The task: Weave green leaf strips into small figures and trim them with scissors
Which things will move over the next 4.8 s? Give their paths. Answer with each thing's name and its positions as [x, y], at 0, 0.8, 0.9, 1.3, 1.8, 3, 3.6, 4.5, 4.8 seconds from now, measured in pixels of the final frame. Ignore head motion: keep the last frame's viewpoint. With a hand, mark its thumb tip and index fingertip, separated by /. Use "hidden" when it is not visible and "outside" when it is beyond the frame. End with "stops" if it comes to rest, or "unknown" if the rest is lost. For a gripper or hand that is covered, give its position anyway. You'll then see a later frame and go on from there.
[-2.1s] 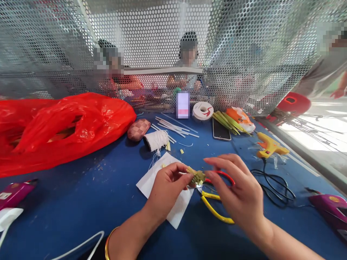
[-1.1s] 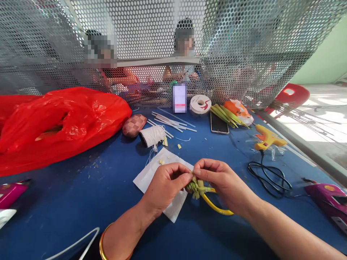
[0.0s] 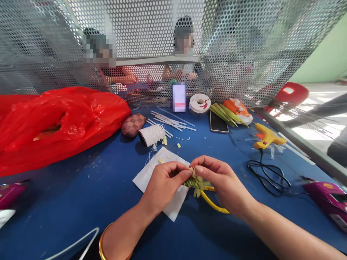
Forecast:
woven green leaf figure: [196, 183] [196, 180] [196, 179] [201, 178] [202, 180] [192, 163] [185, 153] [267, 110] [309, 103]
left hand: [195, 170]/[193, 176] [191, 168]/[192, 173] [193, 168]/[193, 173] [199, 179]/[197, 177] [199, 178]/[197, 177] [191, 166]/[189, 165] [187, 163]/[183, 159] [190, 166]/[194, 167] [191, 167]/[195, 168]
right hand: [195, 165]/[194, 170] [195, 162]/[197, 169] [195, 162]/[197, 169] [196, 161]/[197, 166] [197, 161]/[197, 159] [203, 155]/[198, 156] [205, 151]/[201, 153] [238, 150]/[243, 148] [258, 153]/[259, 150]

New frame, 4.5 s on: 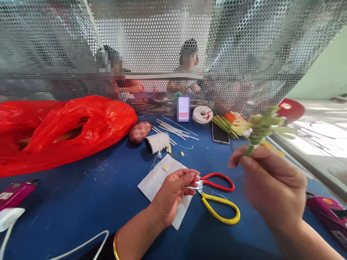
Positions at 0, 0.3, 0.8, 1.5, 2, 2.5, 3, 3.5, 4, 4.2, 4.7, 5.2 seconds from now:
woven green leaf figure: [262, 128] [291, 126] [256, 133] [188, 163] [190, 164] [201, 170] [198, 171] [198, 172] [197, 172] [196, 171] [195, 162] [195, 163]
left hand: [196, 172]/[199, 174] [197, 174]/[200, 175] [197, 175]/[200, 175] [191, 169]/[187, 168] [188, 165]/[192, 172] [201, 178]/[201, 175] [197, 177]/[199, 177] [193, 178]/[197, 178] [195, 178]/[198, 176] [196, 174]/[196, 175] [192, 167]/[190, 165] [192, 171]/[189, 166]
right hand: [240, 159]/[244, 158] [256, 162]/[256, 159] [237, 167]/[243, 167] [186, 180]/[188, 188] [201, 167]/[202, 164] [200, 172]/[200, 156] [197, 173]/[200, 160] [196, 173]/[198, 164] [196, 172]/[198, 166] [199, 170]/[201, 160] [204, 166]/[204, 155] [194, 174]/[193, 165]

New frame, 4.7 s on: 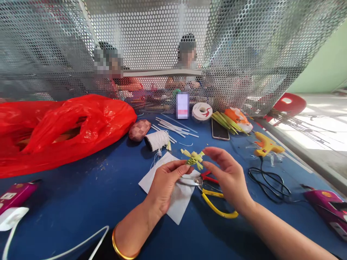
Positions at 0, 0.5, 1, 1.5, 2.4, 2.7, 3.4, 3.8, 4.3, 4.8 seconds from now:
woven green leaf figure: [194, 159] [194, 160] [196, 165] [193, 166] [193, 170] [195, 173] [196, 175] [194, 171] [195, 170] [195, 166]
left hand: [191, 164]/[189, 162] [191, 168]/[188, 163] [197, 170]/[193, 163] [199, 172]/[195, 168] [202, 176]/[194, 172] [198, 170]/[200, 171] [195, 166]/[201, 174] [202, 175]/[197, 170] [202, 176]/[199, 171] [198, 171]/[195, 169]
right hand: [203, 162]/[203, 152] [193, 171]/[192, 162] [192, 171]/[194, 167] [197, 166]/[199, 168] [198, 166]/[196, 169] [199, 165]/[199, 169] [198, 166]/[197, 170] [198, 166]/[197, 167] [198, 166]/[199, 169] [200, 163]/[197, 163]

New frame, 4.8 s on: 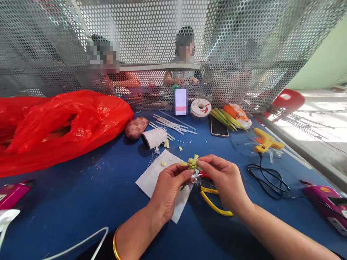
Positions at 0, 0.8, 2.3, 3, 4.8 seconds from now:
woven green leaf figure: [193, 164] [186, 159] [193, 164] [195, 164] [184, 163]
left hand: [197, 170]/[193, 168] [189, 164]/[187, 163] [197, 172]/[194, 170] [193, 166]/[196, 170] unknown
right hand: [199, 161]/[196, 161] [200, 191]/[192, 160] [199, 163]/[198, 172] [196, 162]/[196, 167] [185, 179]/[192, 185]

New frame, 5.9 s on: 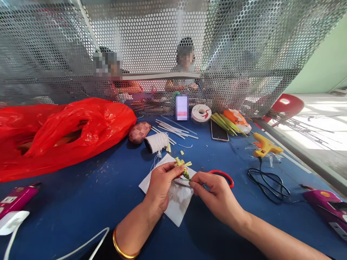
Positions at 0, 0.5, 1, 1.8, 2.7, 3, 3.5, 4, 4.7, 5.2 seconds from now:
woven green leaf figure: [183, 168] [182, 165] [213, 149] [217, 144] stops
spool of white thread: [157, 142] [157, 142] [157, 142] [160, 142] [146, 141] stops
pale green leaf scrap: [169, 148] [169, 148] [169, 148] [169, 148] [169, 148] [169, 148] [169, 148] [173, 152] [166, 180] [166, 180]
tiny pale leaf scrap: [182, 152] [182, 152] [182, 152] [182, 152] [182, 152] [180, 153] hidden hidden [163, 174] [163, 174]
left hand: [188, 166]/[184, 165] [191, 167]/[185, 163] [188, 166]/[188, 167] [165, 148]/[163, 137] [162, 165]/[165, 165] [164, 170]/[164, 169] [160, 165]/[163, 167] [153, 171]/[156, 169] [153, 168]/[154, 168] [152, 168]/[154, 168]
right hand: [191, 182]/[195, 193] [190, 180]/[189, 186] [218, 153]/[218, 159] [208, 192]/[203, 186] [210, 165]/[206, 163] [184, 155]/[187, 156] [172, 149]/[168, 146] [171, 152]/[172, 153] [223, 198]/[209, 182] [222, 199]/[209, 181]

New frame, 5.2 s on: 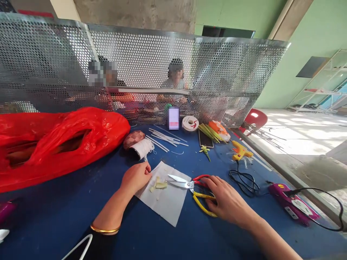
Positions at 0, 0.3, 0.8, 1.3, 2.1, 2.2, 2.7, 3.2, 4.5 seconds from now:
wide green leaf: hidden hidden [212, 131] [176, 138] [183, 178] [182, 178] [184, 181] [181, 179] [170, 195]
left hand: [148, 175]/[149, 174] [151, 164]/[151, 168] [151, 159]/[153, 158] [170, 147]/[170, 144] [190, 172]/[185, 171] [190, 171]/[183, 171] [186, 164]/[182, 168] [188, 168]/[180, 169] [187, 173]/[177, 171]
right hand: [210, 198]/[199, 183] [217, 142]/[220, 142] [220, 135]/[221, 136] [192, 153]/[190, 162] [186, 161]/[186, 164] [187, 161]/[187, 165] [185, 164]/[185, 164] [193, 157]/[193, 158] [183, 164]/[184, 168]

